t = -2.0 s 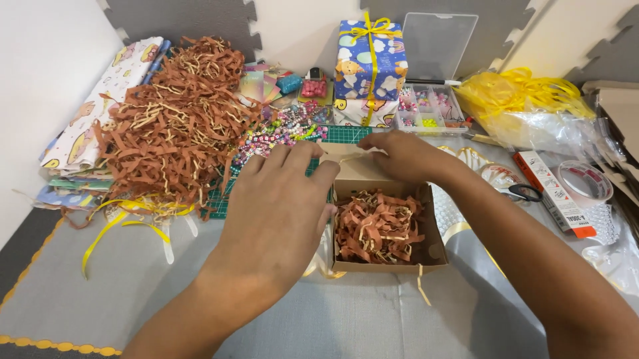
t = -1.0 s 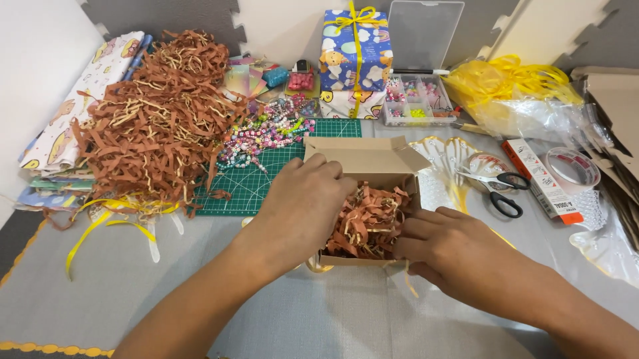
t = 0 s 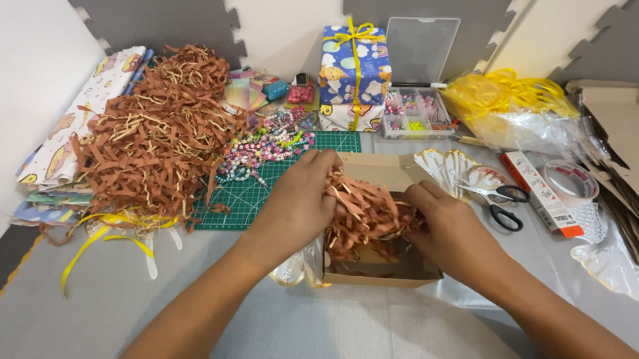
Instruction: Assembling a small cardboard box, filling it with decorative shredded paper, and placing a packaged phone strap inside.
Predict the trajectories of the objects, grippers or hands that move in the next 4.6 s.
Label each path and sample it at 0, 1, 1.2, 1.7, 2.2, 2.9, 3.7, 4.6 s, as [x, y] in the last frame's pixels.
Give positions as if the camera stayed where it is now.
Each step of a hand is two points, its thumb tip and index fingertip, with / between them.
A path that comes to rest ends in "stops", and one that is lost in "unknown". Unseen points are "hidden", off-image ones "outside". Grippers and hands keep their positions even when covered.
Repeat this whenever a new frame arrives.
small brown cardboard box: [381, 229] [390, 219] [382, 215] [371, 202] [367, 207] [367, 207] [367, 207] [365, 203]
clump of brown shredded paper: [367, 214] [396, 230] [391, 218] [384, 197] [371, 191] [380, 188] [369, 190] [374, 209]
left hand: [325, 195]/[337, 172] [398, 272]/[393, 179] [395, 271]/[383, 178] [348, 209]/[357, 180] [355, 191]/[361, 157] [377, 219]/[361, 182] [333, 189]/[331, 183] [375, 224]/[362, 201]
right hand: [410, 235]/[408, 208] [418, 214]/[423, 205] [423, 205]/[423, 194] [409, 190]/[425, 182] [387, 209]/[404, 156] [409, 183]/[409, 174] [414, 176]/[417, 170] [400, 223]/[383, 209]

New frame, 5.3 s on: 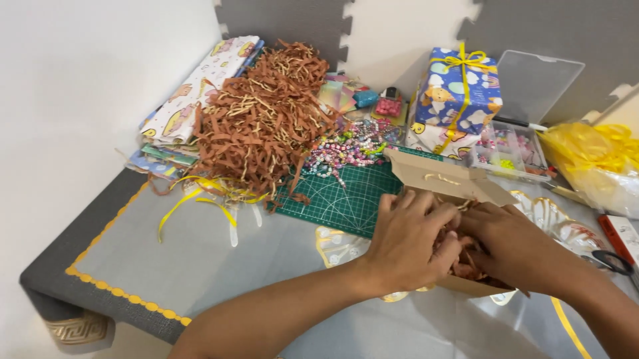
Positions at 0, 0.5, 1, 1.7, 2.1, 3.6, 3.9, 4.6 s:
small brown cardboard box: [459, 227] [442, 226] [438, 255] [432, 235] [442, 229] [442, 229] [442, 229] [441, 224]
clump of brown shredded paper: [463, 249] [442, 235] [442, 235] [442, 235] [442, 235] [442, 235] [442, 235] [432, 237]
small tuft of brown paper strips: hidden hidden hidden hidden [275, 58] hidden [597, 60] [460, 211]
left hand: [453, 234]/[448, 228] [390, 176]/[397, 176] [364, 172]/[378, 180] [377, 182]/[388, 188] [308, 120]/[307, 116] [266, 124]/[249, 108] [273, 138]/[260, 85] [459, 264]/[459, 228]
right hand: [455, 251]/[446, 236] [490, 237]/[453, 214] [361, 206]/[369, 202] [260, 116]/[253, 79] [269, 59]/[287, 76] unknown

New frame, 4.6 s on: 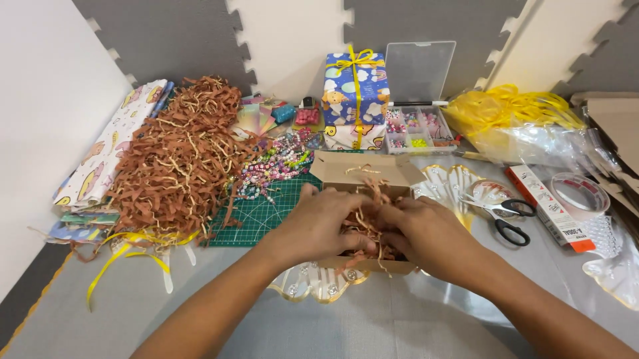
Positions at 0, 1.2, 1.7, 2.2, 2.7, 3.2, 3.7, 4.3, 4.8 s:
small brown cardboard box: [367, 214] [379, 216] stops
clump of brown shredded paper: [369, 227] [385, 237] [379, 206] [385, 214] [408, 185] [390, 221] [365, 218] [358, 221] [375, 226]
left hand: [376, 250]/[374, 216] [364, 229]/[361, 229] [316, 207]/[331, 197] [370, 209]/[384, 196] [375, 184]/[373, 166] [390, 218]/[383, 154] [375, 194]/[374, 183] [373, 219]/[380, 186] [372, 218]/[373, 217]
right hand: [385, 236]/[375, 222] [393, 261]/[397, 230] [425, 208]/[423, 189] [405, 229]/[391, 181] [428, 187]/[431, 157] [418, 252]/[395, 184] [387, 233]/[380, 196] [389, 235]/[394, 206] [403, 221]/[402, 199]

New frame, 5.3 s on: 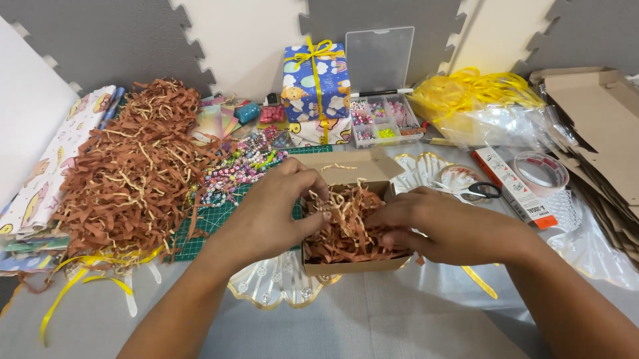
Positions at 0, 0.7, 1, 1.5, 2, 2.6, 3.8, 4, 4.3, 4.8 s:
clump of brown shredded paper: [345, 225] [359, 226] [373, 231] [361, 224] [358, 224] [355, 225] [358, 231] [354, 228] [341, 219] [352, 208]
left hand: [321, 219]/[324, 203] [319, 200]/[329, 184] [367, 244]/[365, 231] [378, 254]/[362, 256] [378, 246]/[361, 237] [331, 204]/[336, 188] [338, 254]/[335, 249] [337, 227]/[332, 220] [341, 208]/[330, 187] [317, 200]/[323, 189]
right hand: [378, 240]/[378, 242] [406, 185]/[396, 185] [372, 203]/[376, 195] [358, 158]/[352, 158] [357, 181]/[349, 192] [398, 215]/[398, 194] [389, 210]/[385, 200] [360, 199]/[355, 193] [361, 221]/[359, 183] [397, 197]/[392, 180]

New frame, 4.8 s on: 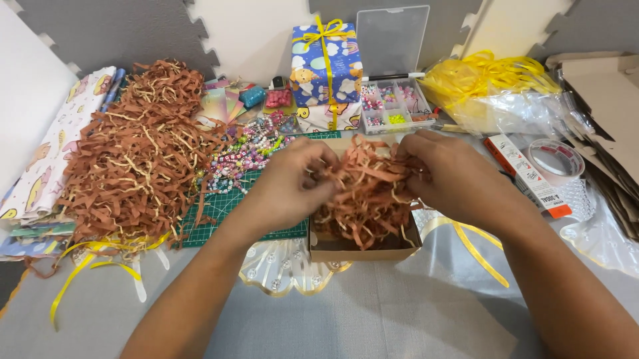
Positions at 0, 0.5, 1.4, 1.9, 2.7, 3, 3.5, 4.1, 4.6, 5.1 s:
small brown cardboard box: [362, 207] [355, 200] [361, 201] [358, 200] [356, 196] [353, 198] [356, 197] [351, 196] [355, 188] [385, 153]
clump of brown shredded paper: [365, 194] [319, 216] [348, 216] [342, 213] [344, 206] [344, 199] [366, 194] [331, 154] stops
left hand: [330, 186]/[337, 174] [242, 132]/[247, 132] [351, 180]/[350, 182] [344, 205]/[340, 190] [382, 260]/[368, 225] [374, 237]/[369, 220] [380, 238]/[373, 243] [304, 205]/[310, 189] [219, 142]/[227, 141] [213, 150]/[216, 137]
right hand: [412, 184]/[407, 166] [358, 240]/[329, 207] [368, 157]/[361, 155] [384, 149]/[373, 134] [354, 118]/[344, 152] [412, 181]/[400, 170] [402, 196]/[406, 193] [362, 256]/[372, 239] [371, 236]/[382, 239] [404, 212]/[398, 217]

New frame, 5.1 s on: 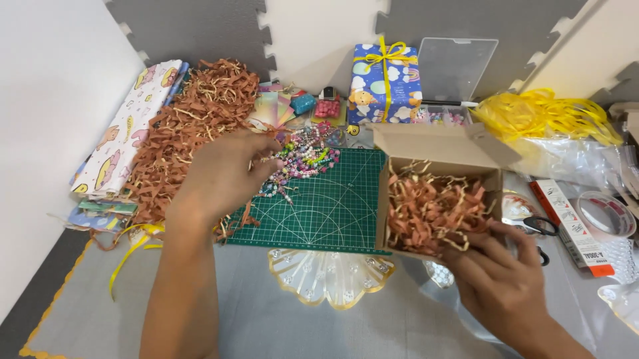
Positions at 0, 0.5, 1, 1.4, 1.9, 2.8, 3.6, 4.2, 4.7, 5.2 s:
small brown cardboard box: [439, 191] [386, 227] [391, 220] [387, 220] [384, 219] [388, 220] [286, 201] [382, 212] [357, 233] [367, 238]
clump of brown shredded paper: [435, 211] [435, 211] [414, 237] [393, 240] stops
left hand: [277, 165]/[279, 151] [327, 201]/[311, 188] [381, 260]/[385, 238] [388, 259]/[381, 244] [371, 299]/[379, 258] [362, 174]/[326, 161] [244, 160]/[251, 125] [332, 182]/[343, 165] [317, 193]/[319, 187] [265, 143]/[267, 140]
right hand: [451, 253]/[445, 256] [384, 287]/[397, 276] [389, 276]/[396, 251] [524, 193]/[526, 195] [582, 178]/[573, 186] [552, 188]/[545, 192] [535, 188]/[529, 195] [451, 236]/[430, 232] [485, 211]/[484, 205] [543, 188]/[541, 193]

